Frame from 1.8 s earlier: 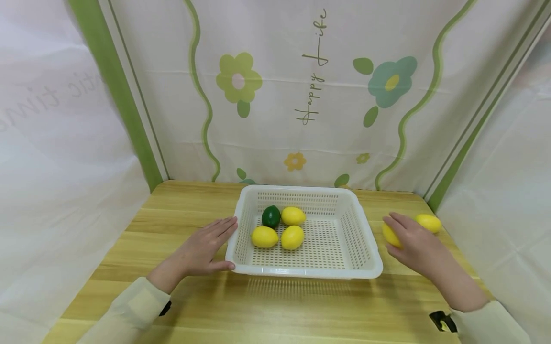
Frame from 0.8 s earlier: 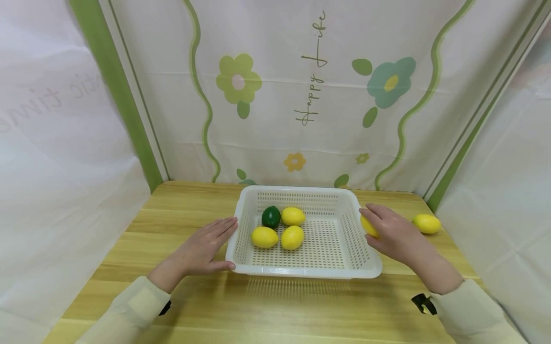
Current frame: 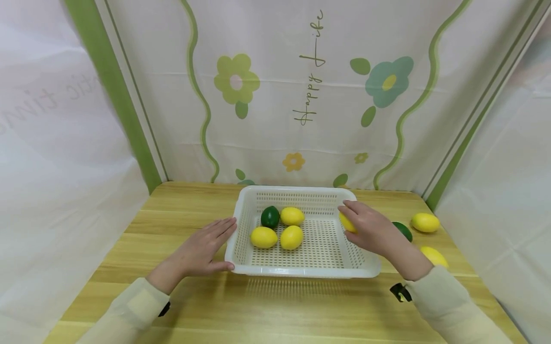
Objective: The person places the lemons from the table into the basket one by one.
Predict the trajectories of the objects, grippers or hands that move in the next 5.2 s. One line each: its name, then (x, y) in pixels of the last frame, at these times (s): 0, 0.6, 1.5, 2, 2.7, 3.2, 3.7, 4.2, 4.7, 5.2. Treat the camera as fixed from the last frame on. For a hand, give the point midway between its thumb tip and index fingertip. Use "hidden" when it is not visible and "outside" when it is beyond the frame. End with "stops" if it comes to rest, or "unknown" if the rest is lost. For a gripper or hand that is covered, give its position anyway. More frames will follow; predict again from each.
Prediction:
yellow lemon: (349, 222) (337, 223) (334, 229) (333, 232) (330, 221) stops
right hand: (344, 222) (331, 224) (329, 233) (329, 236) (333, 229) (342, 225) (364, 221) (385, 221) (408, 228) (425, 236)

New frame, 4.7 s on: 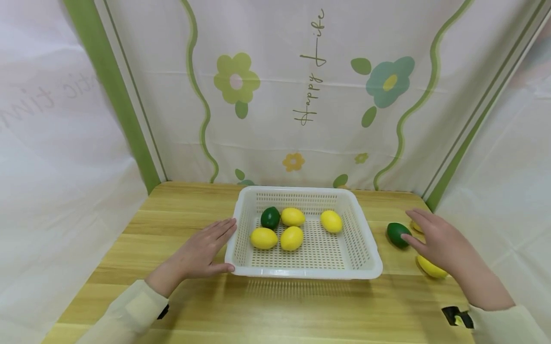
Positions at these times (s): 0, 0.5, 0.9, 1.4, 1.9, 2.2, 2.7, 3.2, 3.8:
yellow lemon: (431, 267) (431, 267) (431, 267) (431, 267) (426, 260) (424, 257) (422, 256) stops
right hand: (409, 228) (426, 236) (432, 244) (428, 248) (427, 253) (426, 255) (424, 257) (424, 257) (425, 252)

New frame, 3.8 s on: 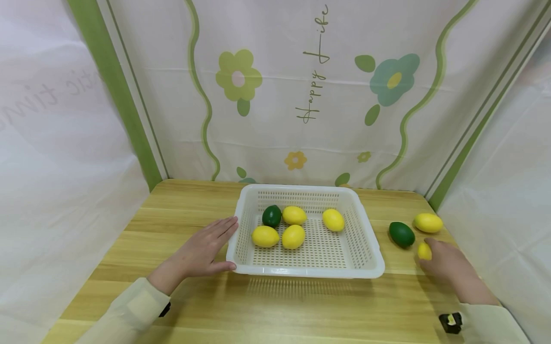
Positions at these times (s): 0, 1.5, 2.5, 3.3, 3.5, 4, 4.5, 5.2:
yellow lemon: (426, 252) (415, 228) (387, 217) (356, 215) (351, 217) (339, 220) (331, 222) (331, 229)
right hand: (427, 252) (413, 231) (385, 218) (356, 218) (351, 219) (340, 221) (332, 227) (331, 233)

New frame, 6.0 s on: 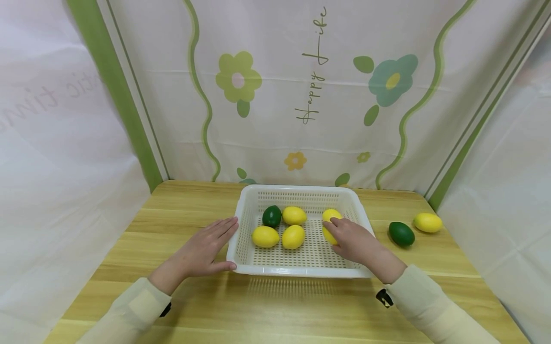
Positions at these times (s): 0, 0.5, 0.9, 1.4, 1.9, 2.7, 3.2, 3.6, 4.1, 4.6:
right hand: (329, 238) (329, 239) (335, 235) (346, 225) (365, 213) (395, 210) (398, 218) (398, 222) (397, 226) (396, 232)

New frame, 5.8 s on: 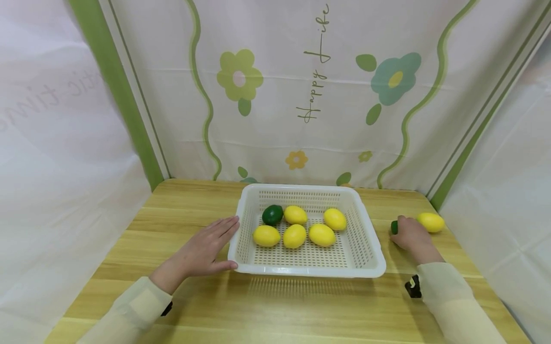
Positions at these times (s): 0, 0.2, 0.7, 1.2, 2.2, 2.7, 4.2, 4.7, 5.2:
dark green lemon: (396, 227) (394, 225) (390, 219) (388, 214) (368, 214) (353, 220) (323, 235) (308, 256) (308, 256)
right hand: (399, 232) (398, 229) (392, 220) (389, 215) (370, 216) (355, 221) (322, 241) (324, 236) (344, 224)

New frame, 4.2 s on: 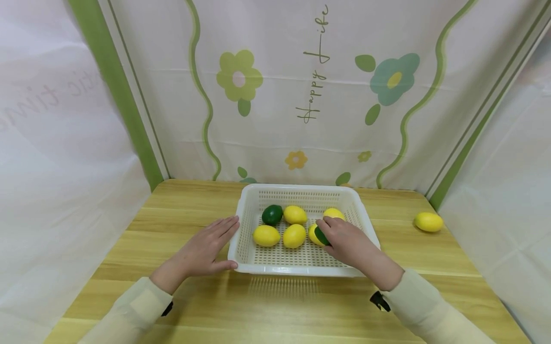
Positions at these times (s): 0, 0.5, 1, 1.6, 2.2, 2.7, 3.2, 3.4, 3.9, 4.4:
dark green lemon: (323, 235) (308, 256) stops
right hand: (322, 240) (324, 236) (343, 223) (385, 206) (418, 208) (423, 214) (423, 219) stops

